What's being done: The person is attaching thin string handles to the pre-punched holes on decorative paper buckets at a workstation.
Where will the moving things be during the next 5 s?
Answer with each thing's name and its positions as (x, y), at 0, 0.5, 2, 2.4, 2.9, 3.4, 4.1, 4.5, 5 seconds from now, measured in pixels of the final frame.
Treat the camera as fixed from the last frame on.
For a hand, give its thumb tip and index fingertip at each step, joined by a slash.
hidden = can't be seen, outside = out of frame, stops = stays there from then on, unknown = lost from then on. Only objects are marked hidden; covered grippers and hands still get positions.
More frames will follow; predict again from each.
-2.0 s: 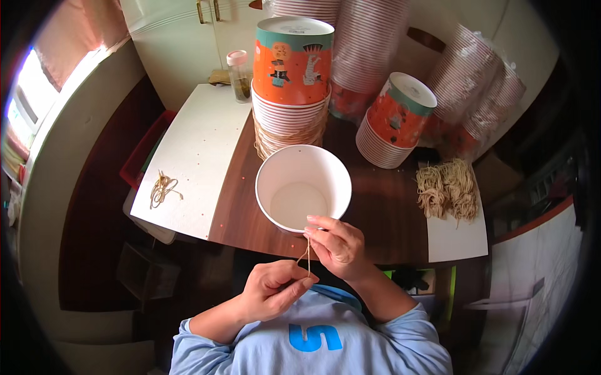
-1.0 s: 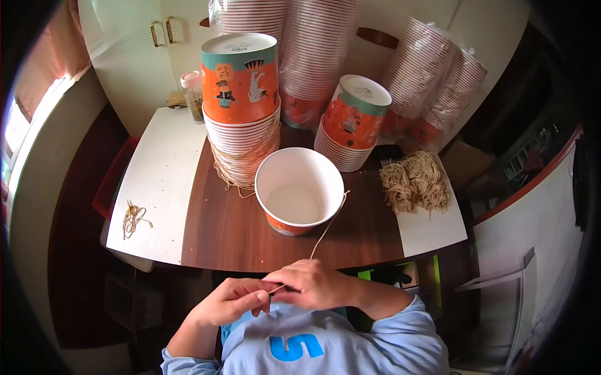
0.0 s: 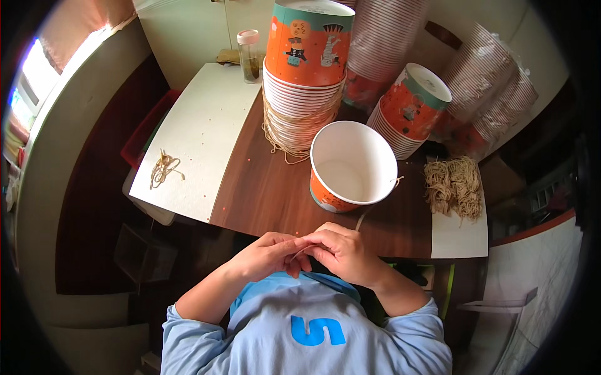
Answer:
orange and teal paper bucket: (352, 167) (352, 167) (347, 168) (346, 169) (349, 175) (347, 172) (341, 177) stops
thin beige string: (327, 241) (328, 234) (356, 186) (356, 186) (312, 164) (339, 196) (322, 205) (319, 209) (315, 211)
left hand: (300, 238)/(311, 256) (299, 244)/(304, 254) (299, 145)/(304, 137) (299, 146)/(307, 135) (301, 169)/(303, 169) (297, 223)/(302, 222) (314, 221)/(313, 214) (310, 221)/(308, 218) (310, 223)/(308, 219)
right hand: (309, 249)/(306, 239) (321, 243)/(320, 230) (324, 143)/(326, 148) (319, 140)/(322, 145) (314, 168)/(316, 163) (350, 217)/(359, 205) (344, 197)/(350, 187) (330, 233)/(330, 228) (324, 221)/(322, 205)

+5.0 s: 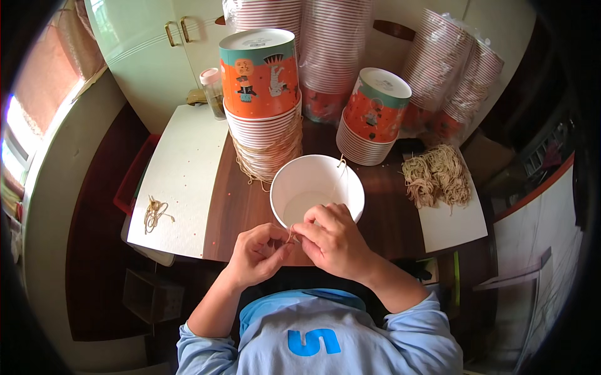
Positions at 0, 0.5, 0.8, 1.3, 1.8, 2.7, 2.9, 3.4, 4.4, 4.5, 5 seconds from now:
orange and teal paper bucket: (316, 196) (316, 198) (312, 197) (282, 195) (272, 197) stops
thin beige string: (292, 233) (307, 217) (308, 221) (282, 202) (273, 204) stops
left hand: (289, 245)/(287, 241) (283, 248)/(283, 245) (288, 247)/(284, 243) (281, 246)/(276, 243) (278, 248)/(273, 244) (281, 251)/(279, 246) (281, 252)/(280, 245) (279, 253)/(277, 249) (275, 247)/(277, 246) stops
right hand: (303, 241)/(296, 227) (308, 253)/(314, 256) (312, 252)/(310, 246) (295, 245)/(290, 239) (294, 239)/(283, 236) (294, 240)/(285, 240) (293, 239)/(285, 239) (294, 236)/(286, 236) (293, 244)/(291, 240) (294, 243)/(294, 239) (295, 238)/(298, 236)

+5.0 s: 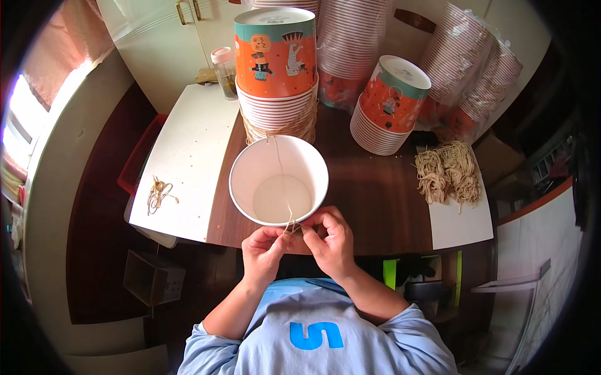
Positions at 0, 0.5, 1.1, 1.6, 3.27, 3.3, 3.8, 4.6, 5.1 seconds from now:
orange and teal paper bucket: (279, 182) (279, 182) (288, 183) (282, 177) (277, 48) stops
thin beige string: (285, 191) (278, 195) (287, 199) (272, 184) hidden hidden hidden hidden hidden
orange and teal paper bucket: (394, 95) (394, 95) (394, 95) (394, 95) (394, 95) (394, 95) (393, 95) (405, 75) (408, 70)
left hand: (284, 235)/(286, 234) (286, 250)/(281, 248) (265, 266)/(264, 266) (252, 246)/(251, 248) (274, 60)/(235, 40) (272, 66)/(236, 46) (278, 190)/(264, 160) (279, 192)/(269, 167) (278, 192)/(269, 168)
right hand: (304, 226)/(307, 224) (297, 246)/(295, 236) (299, 233)/(299, 230) (314, 188)/(318, 160) (303, 60)/(312, 39) (303, 66)/(312, 46) (399, 95)/(408, 85) (418, 66)/(426, 60) (428, 57)/(435, 52)

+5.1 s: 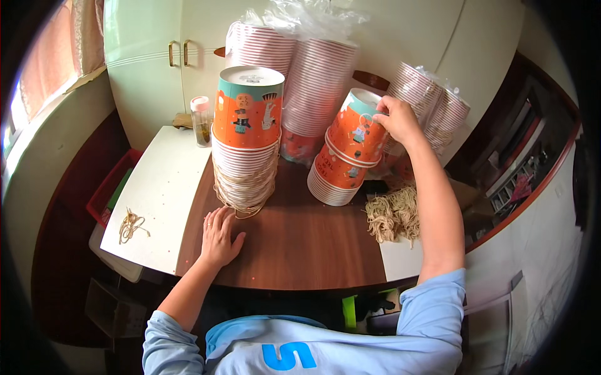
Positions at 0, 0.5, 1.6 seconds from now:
orange and teal paper bucket: (358, 128) (360, 128) (329, 162)
left hand: (241, 234)/(234, 212) (263, 227)/(263, 217) (269, 165)/(282, 161)
right hand: (376, 115)/(382, 110) (375, 117)/(381, 113) (380, 182)/(380, 177)

